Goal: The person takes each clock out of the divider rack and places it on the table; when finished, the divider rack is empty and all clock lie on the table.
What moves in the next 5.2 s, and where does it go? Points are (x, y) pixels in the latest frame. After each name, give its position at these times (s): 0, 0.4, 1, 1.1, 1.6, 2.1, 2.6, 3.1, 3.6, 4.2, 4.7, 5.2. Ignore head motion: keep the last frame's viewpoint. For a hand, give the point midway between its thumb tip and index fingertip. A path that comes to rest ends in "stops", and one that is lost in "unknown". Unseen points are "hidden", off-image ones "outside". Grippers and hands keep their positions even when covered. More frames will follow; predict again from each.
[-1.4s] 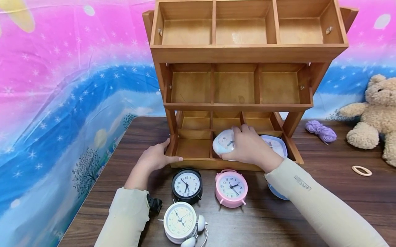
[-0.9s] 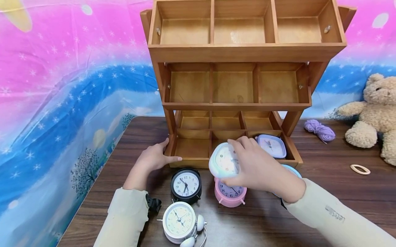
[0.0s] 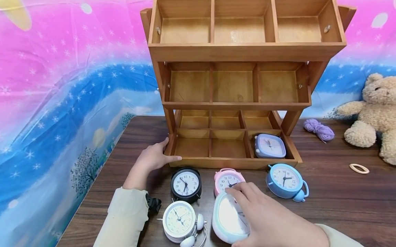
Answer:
light blue square clock: (233, 218) (233, 223) (234, 226) stops
right hand: (221, 211) (220, 217) (220, 220) (220, 220) (220, 222) (221, 224) (221, 228) (221, 222) (244, 146) (259, 142) (258, 143) (254, 141)

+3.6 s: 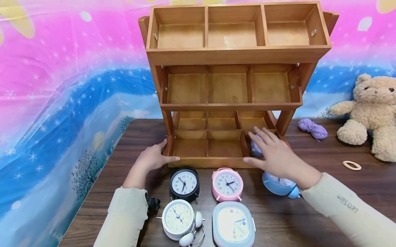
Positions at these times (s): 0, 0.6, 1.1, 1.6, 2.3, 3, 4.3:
purple square clock: (265, 145) (266, 145) (265, 144) (265, 144) (265, 143) (266, 175) (283, 208)
right hand: (240, 146) (255, 142) (254, 143) (250, 140) (249, 138) (249, 171) (264, 204)

